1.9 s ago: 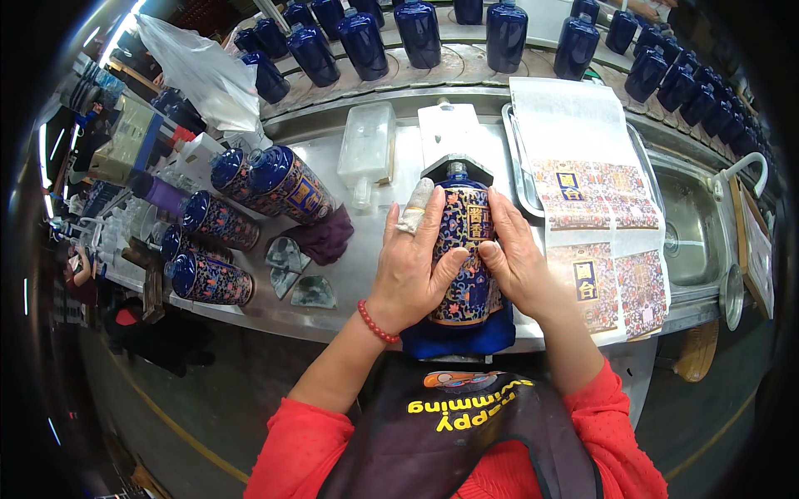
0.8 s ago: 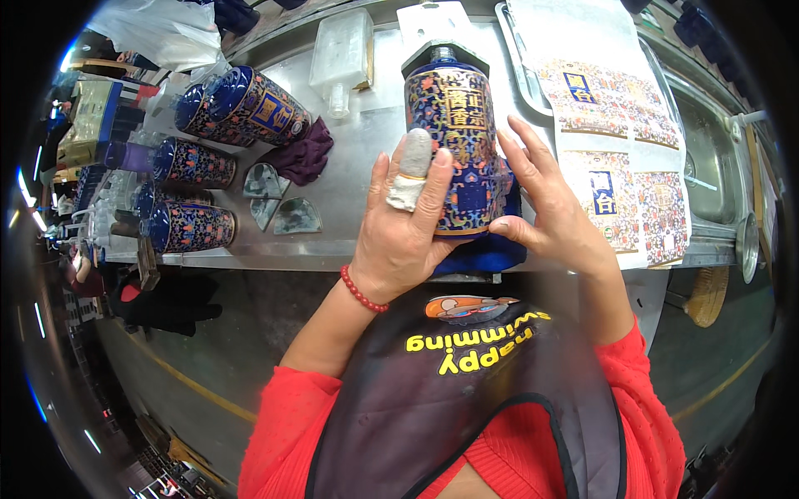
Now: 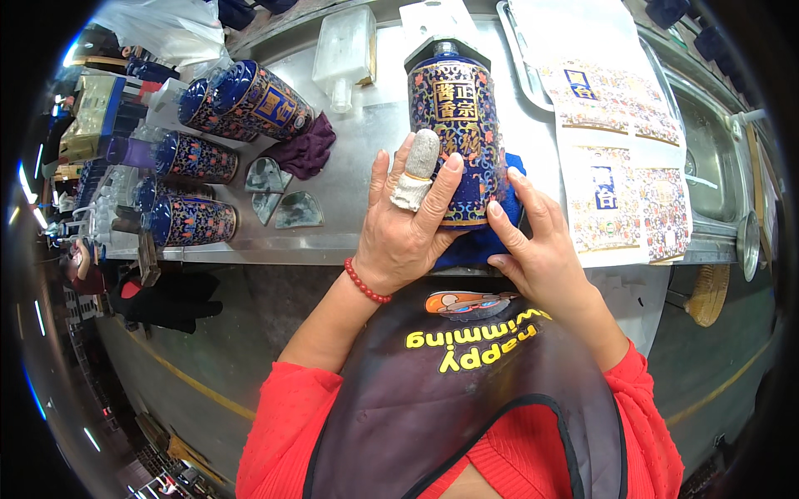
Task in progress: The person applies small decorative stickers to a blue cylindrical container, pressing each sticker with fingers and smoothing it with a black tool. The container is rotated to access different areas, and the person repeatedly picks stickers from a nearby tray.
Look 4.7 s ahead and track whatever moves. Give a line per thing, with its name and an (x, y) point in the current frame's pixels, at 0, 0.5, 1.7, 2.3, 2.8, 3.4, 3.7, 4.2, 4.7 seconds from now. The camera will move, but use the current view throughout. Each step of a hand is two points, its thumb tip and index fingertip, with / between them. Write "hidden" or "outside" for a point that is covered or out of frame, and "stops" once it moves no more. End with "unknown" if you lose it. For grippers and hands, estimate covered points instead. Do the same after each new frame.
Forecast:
left hand: (465, 227)/(463, 160) (473, 231)/(444, 151) (469, 229)/(431, 146) (447, 220)/(473, 198) (466, 252)/(460, 191) (461, 245)/(428, 142) (468, 228)/(438, 123) (475, 167)/(433, 76) (489, 173)/(443, 74)
right hand: (496, 261)/(483, 207) (489, 218)/(492, 148) (495, 221)/(510, 140) unknown

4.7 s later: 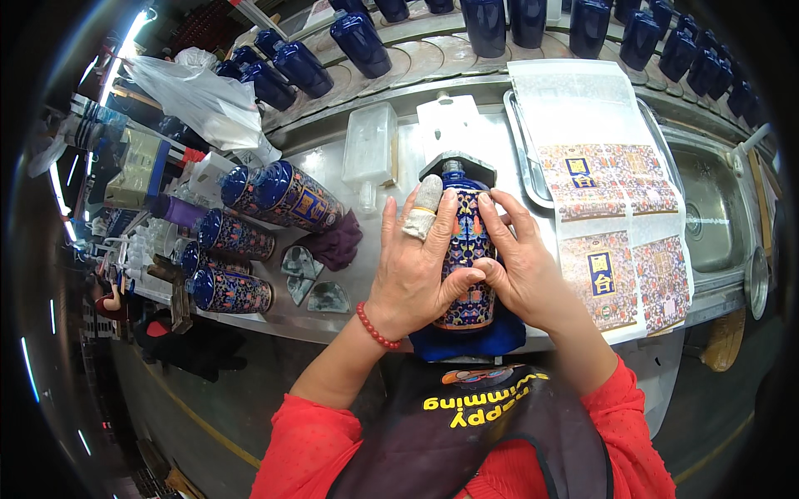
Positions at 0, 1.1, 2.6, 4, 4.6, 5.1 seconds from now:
left hand: (486, 282)/(449, 192) (489, 278)/(449, 184) (486, 336)/(456, 247) (482, 321)/(461, 237) (478, 317)/(461, 241) (475, 335)/(458, 261)
right hand: (470, 265)/(481, 202) (472, 265)/(483, 202) (502, 275)/(486, 230) (499, 285)/(478, 236) (503, 290)/(479, 247) (506, 301)/(478, 264)

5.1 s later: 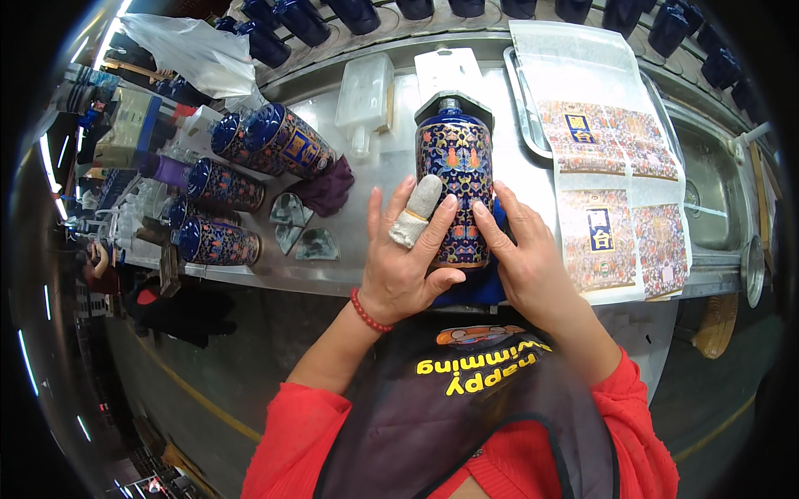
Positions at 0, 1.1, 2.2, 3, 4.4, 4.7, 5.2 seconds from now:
black squeegee tool: hidden hidden (465, 236) (520, 241) (473, 166) (509, 200) (510, 209)
left hand: (471, 278)/(454, 200) (469, 299)/(459, 236) (476, 325)/(481, 294) (461, 292)/(461, 260) (467, 268)/(421, 201) (467, 291)/(426, 194) (475, 259)/(457, 165)
right hand: (503, 248)/(474, 204) (510, 275)/(475, 239) (474, 269)/(467, 253) (510, 239)/(510, 225) (466, 188)/(463, 177) (496, 204)/(500, 195) (504, 199)/(512, 196)

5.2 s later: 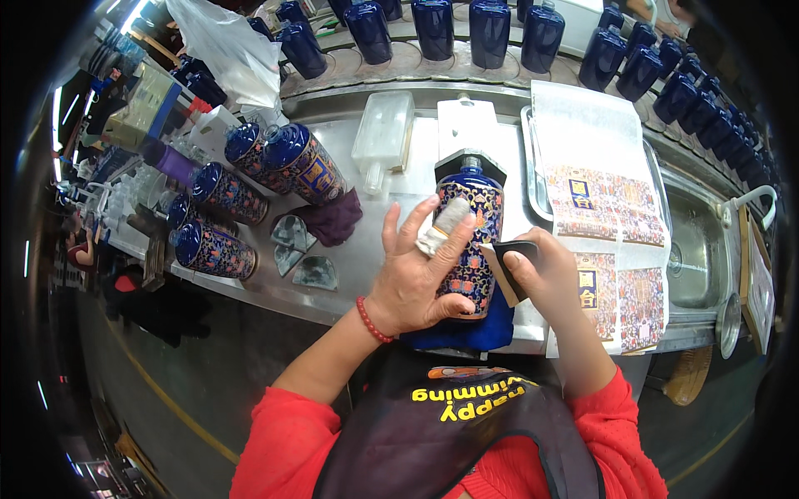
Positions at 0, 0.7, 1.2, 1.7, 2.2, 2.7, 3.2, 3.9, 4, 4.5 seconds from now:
black squeegee tool: (511, 266) (510, 270) (510, 271) (510, 272) (510, 272) (509, 272) (509, 271) (495, 206) (469, 262) hidden
left hand: (478, 311)/(471, 221) (473, 250)/(458, 184) (477, 251)/(463, 186) (474, 256)/(455, 182) (487, 282)/(464, 190) (485, 267)/(459, 190) (494, 270)/(473, 183) (477, 343)/(476, 283) (452, 338)/(446, 283) (472, 289)/(450, 209)
right hand: (507, 257)/(513, 253) (505, 261)/(511, 256) (505, 262)/(510, 256) (504, 262)/(510, 256) (505, 262)/(510, 256) (505, 263)/(511, 256) (505, 263)/(511, 256) (498, 222)/(494, 207) (481, 257)/(474, 245) (510, 255)/(489, 217)

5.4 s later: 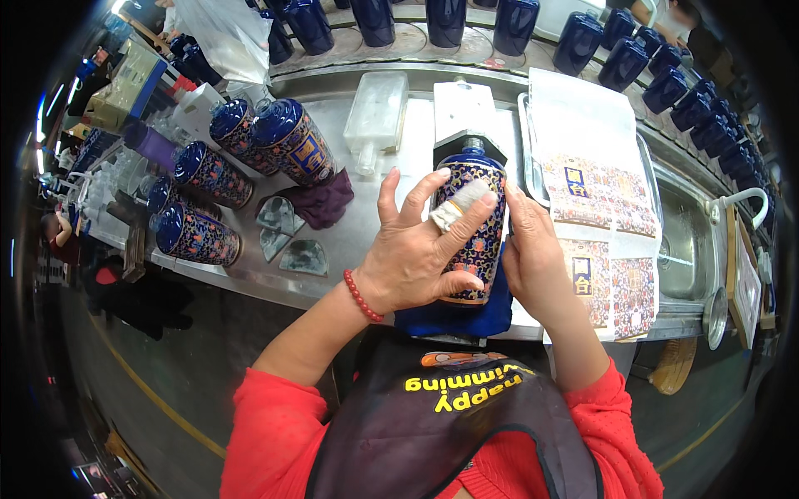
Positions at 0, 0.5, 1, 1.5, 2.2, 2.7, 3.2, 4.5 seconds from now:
black squeegee tool: hidden (471, 240) (506, 188) (484, 305) (508, 271) (494, 282) (476, 291) (479, 319)
left hand: (487, 287)/(491, 199) (464, 339)/(470, 296) (457, 301)/(428, 240) (463, 300)/(428, 234) (476, 332)/(461, 282) (450, 293)/(433, 240) (457, 293)/(437, 228) (468, 298)/(440, 212)
right hand: (521, 240)/(510, 194) (489, 255)/(484, 243) (477, 237)/(473, 218) (488, 279)/(477, 267) (501, 265)/(507, 258) (498, 280)/(496, 267) (496, 315)/(480, 310) (496, 331)/(482, 324)

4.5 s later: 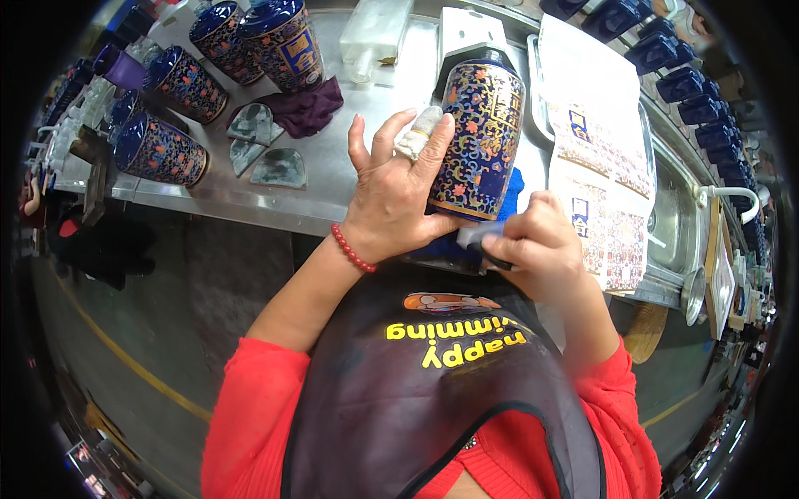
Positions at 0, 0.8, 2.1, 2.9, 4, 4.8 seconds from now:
black squeegee tool: (484, 242) (483, 213) (493, 227) hidden (535, 208) (534, 126)
left hand: (468, 220)/(451, 118) (472, 213)/(459, 120) (464, 222)/(440, 119) (460, 217)/(442, 127) (462, 243)/(441, 162) (467, 254)/(458, 156)
right hand: (501, 259)/(491, 246) (492, 251)/(478, 238) (485, 247)/(498, 234) (507, 242)/(481, 212) (517, 220)/(532, 197) (519, 101)/(529, 92)

